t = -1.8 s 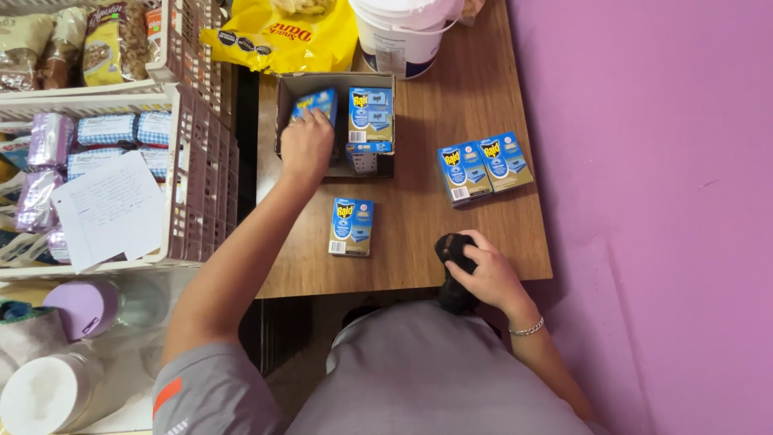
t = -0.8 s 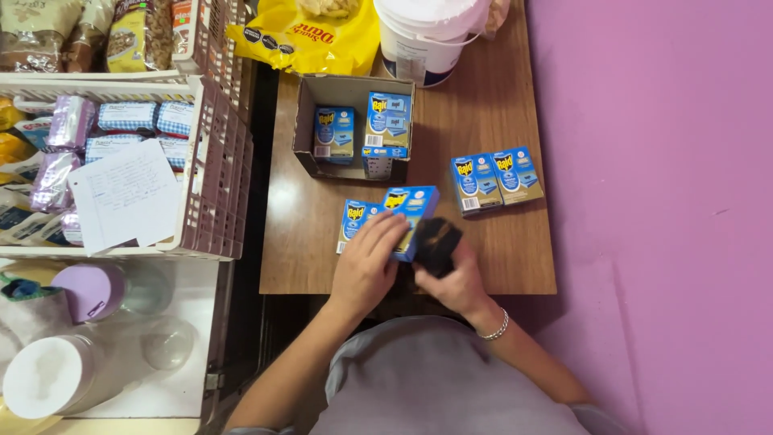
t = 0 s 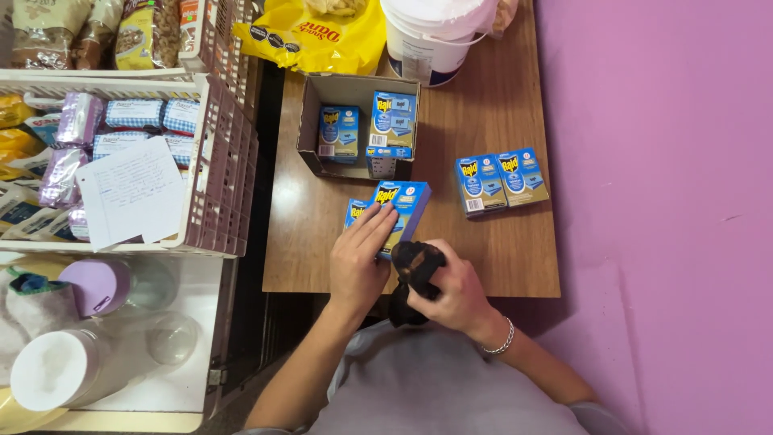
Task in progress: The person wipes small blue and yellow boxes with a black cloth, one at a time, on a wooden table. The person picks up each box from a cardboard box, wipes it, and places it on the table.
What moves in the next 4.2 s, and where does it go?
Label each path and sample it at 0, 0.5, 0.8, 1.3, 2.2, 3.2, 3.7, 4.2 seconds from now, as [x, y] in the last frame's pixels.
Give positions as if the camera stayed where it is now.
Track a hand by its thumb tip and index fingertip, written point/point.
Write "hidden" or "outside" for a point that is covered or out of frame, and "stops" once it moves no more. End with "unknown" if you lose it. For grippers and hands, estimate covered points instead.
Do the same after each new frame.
black cloth: [414, 275] [468, 253] [437, 285] [420, 274] [450, 236] [435, 267] [465, 241] [451, 264]
blue and yellow Raid box: [400, 216] [424, 252] [412, 240] [399, 223] [413, 244] [372, 235] [421, 261] [430, 247]
left hand: [386, 239]/[398, 211] [419, 263]/[412, 235] [390, 223]/[397, 193] [356, 230]/[406, 207] [387, 231]/[425, 203] [326, 241]/[370, 200] [389, 228]/[441, 231] [422, 241]/[436, 230]
right hand: [408, 283]/[413, 279] [463, 256]/[466, 234] [429, 294]/[434, 263] [411, 282]/[417, 269] [436, 239]/[448, 229] [422, 278]/[434, 272] [450, 247]/[460, 241] [438, 271]/[448, 264]

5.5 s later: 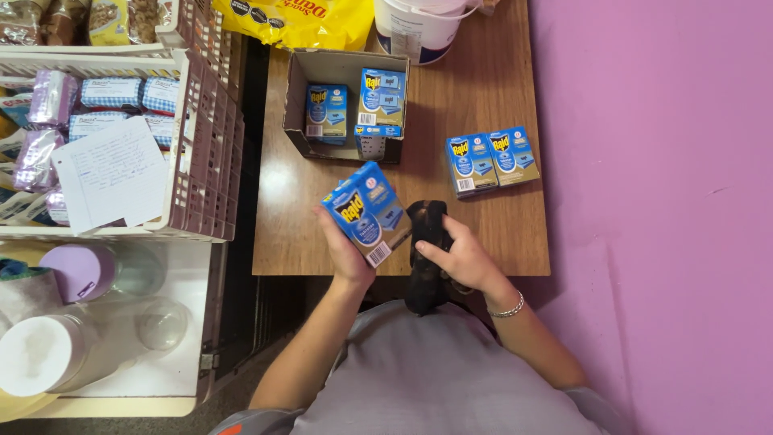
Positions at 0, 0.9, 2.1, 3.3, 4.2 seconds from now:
black cloth: [426, 250] [399, 263] [420, 253] [449, 257] [457, 243]
blue and yellow Raid box: [366, 214] [343, 205] [360, 204] stops
blue and yellow Raid box: [326, 111] [326, 111] [326, 111] [328, 105] [363, 161]
left hand: [315, 209]/[361, 183] [314, 200]/[322, 190] [379, 232]/[342, 187] [334, 120]/[331, 107] [339, 190]/[338, 160]
right hand: [417, 242]/[420, 227] [393, 279]/[392, 259] [415, 266]/[413, 243] [440, 268]/[443, 242] [454, 244]/[456, 231]

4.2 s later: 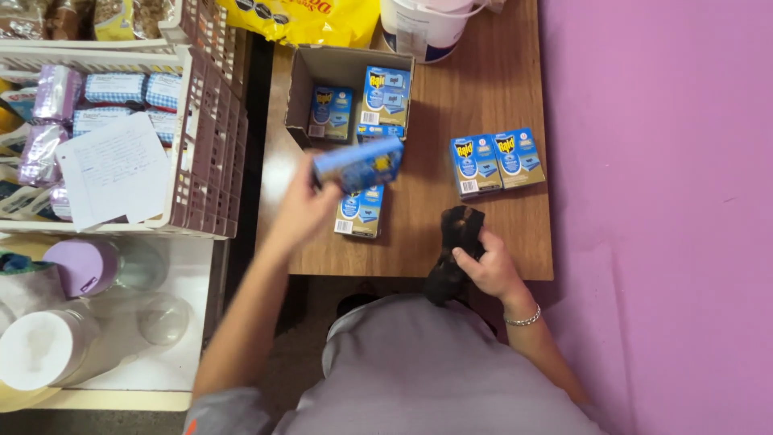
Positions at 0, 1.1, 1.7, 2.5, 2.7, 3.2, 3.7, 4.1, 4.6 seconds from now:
black cloth: [457, 248] [426, 262] [444, 238] [473, 237] [467, 244] [477, 238] [461, 238] [452, 251] [467, 247]
blue and yellow Raid box: [359, 166] [408, 227] [406, 230] [429, 238] [434, 240] [429, 233] [423, 227] stops
left hand: [337, 193]/[336, 162] [398, 248]/[409, 218] [402, 250]/[415, 223] [424, 251]/[428, 227] [432, 252]/[434, 229] [418, 245]/[429, 227] [413, 246]/[430, 220] [411, 244]/[424, 219] [414, 244]/[406, 222]
right hand: [454, 248]/[456, 235] [421, 273]/[426, 264] [436, 254]/[441, 242] [468, 234]/[471, 215] [456, 240]/[460, 226] [475, 234]/[481, 233] [452, 250]/[462, 238] [447, 259]/[453, 241] [464, 240]/[473, 226]

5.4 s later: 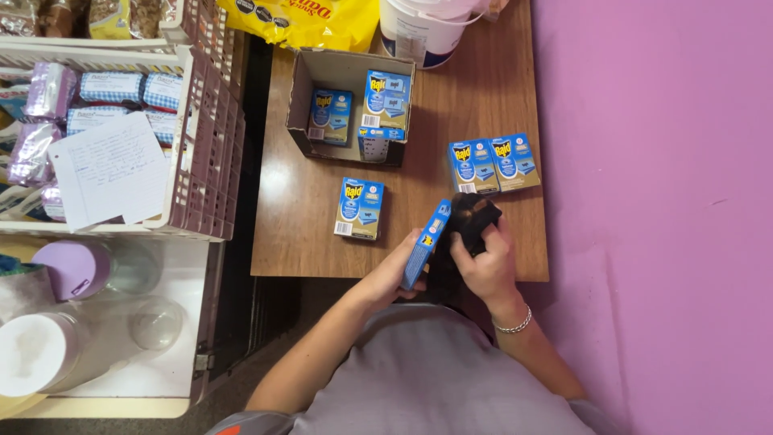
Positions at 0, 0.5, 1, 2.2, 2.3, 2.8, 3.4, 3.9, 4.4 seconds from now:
black cloth: [465, 234] [432, 249] [441, 241] [406, 266] [414, 263] [414, 249] [435, 237] [445, 236] [411, 266]
blue and yellow Raid box: [428, 243] [405, 237] [413, 246] [367, 213] [382, 219] [393, 218] [394, 239] [413, 247] [381, 215]
left hand: [416, 228]/[435, 234] [385, 223]/[414, 196] [410, 222]/[429, 202] [321, 218]/[378, 181] [340, 216]/[396, 188] [372, 213]/[408, 195] [362, 220]/[410, 200] [432, 236]/[427, 207] [368, 196]/[380, 183]
right hand: [454, 236]/[466, 223] [420, 254]/[426, 237] [426, 249]/[434, 236] [404, 284]/[411, 279] [406, 279]/[415, 272] [409, 268]/[417, 260] [427, 248]/[432, 238] [436, 249]/[442, 233] [407, 282]/[412, 271]

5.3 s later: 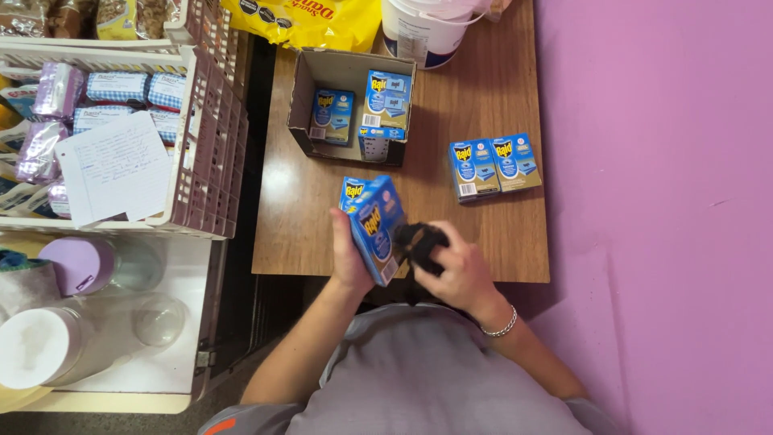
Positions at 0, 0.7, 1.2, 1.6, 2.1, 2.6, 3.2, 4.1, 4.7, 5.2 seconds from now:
black cloth: [422, 248] [420, 244] [409, 259] [416, 245] [403, 271] [442, 254] [433, 258] [454, 254] [447, 251] [453, 233]
blue and yellow Raid box: [378, 230] [387, 241] [354, 201] [388, 211] [384, 218] [367, 208] [367, 198] [360, 195] stops
blue and yellow Raid box: [332, 116] [332, 116] [332, 116] [332, 116] [332, 116] [332, 116] [332, 116] [329, 98] [319, 40] [391, 181]
open cardboard box: [350, 109] [350, 109] [350, 109] [350, 109] [350, 109] [350, 109] [350, 109] [350, 109] [354, 93] [343, 96]
left hand: [334, 206]/[387, 191] [395, 203]/[418, 197] [320, 175]/[369, 179] [377, 178]/[387, 196] [390, 190]/[371, 182] [378, 194]/[342, 164] [392, 220]/[353, 176] [333, 105]/[322, 95] [295, 64]/[289, 49] [390, 198]/[379, 156]
right hand: [415, 268]/[423, 258] [412, 242]/[415, 234] [399, 268]/[406, 264] [406, 273]/[419, 265] [407, 295]/[415, 282] [434, 265]/[438, 248] [426, 269]/[434, 258] [443, 264]/[451, 251] [442, 260]/[444, 244] [448, 237]/[456, 212]

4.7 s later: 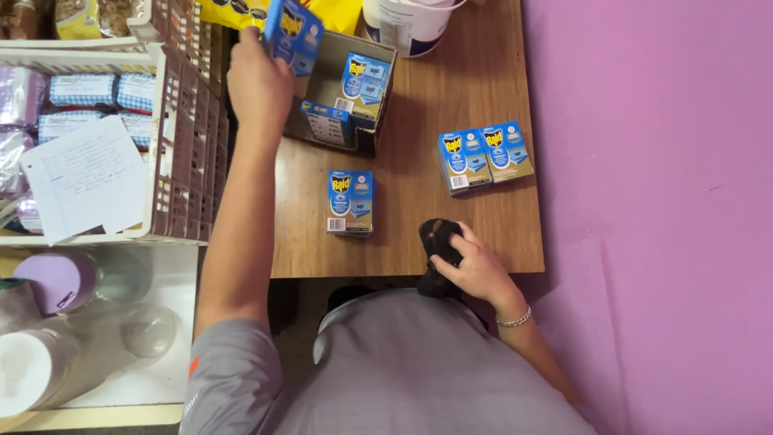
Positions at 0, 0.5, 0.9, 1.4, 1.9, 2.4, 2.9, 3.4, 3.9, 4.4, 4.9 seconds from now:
black cloth: [438, 250] [444, 234] [431, 237] [452, 251] [426, 273] [451, 243] [408, 266] [403, 267] [441, 242] [422, 266] [429, 246]
blue and yellow Raid box: [294, 36] [377, 187] [385, 222] [400, 254] [393, 250] [390, 252] [389, 232] [373, 230] [385, 258] [375, 254] [371, 257]
left hand: [270, 62]/[263, 46] [376, 202]/[364, 157] [407, 260]/[364, 192] [394, 297]/[400, 206] [395, 269]/[397, 210] [403, 256]/[383, 258] [382, 243]/[379, 234] [370, 243]/[382, 209] [391, 246]/[376, 225] [371, 215]/[380, 205] [372, 215]/[379, 202]
right hand: [433, 259]/[435, 243] [439, 238]/[446, 213] [420, 251]/[427, 230] [441, 267]/[444, 241] [418, 290]/[436, 282] [443, 251]/[448, 237] [401, 283]/[410, 266] [399, 281]/[406, 269] [435, 248]/[434, 227] [415, 291]/[422, 273] [418, 270]/[425, 245]

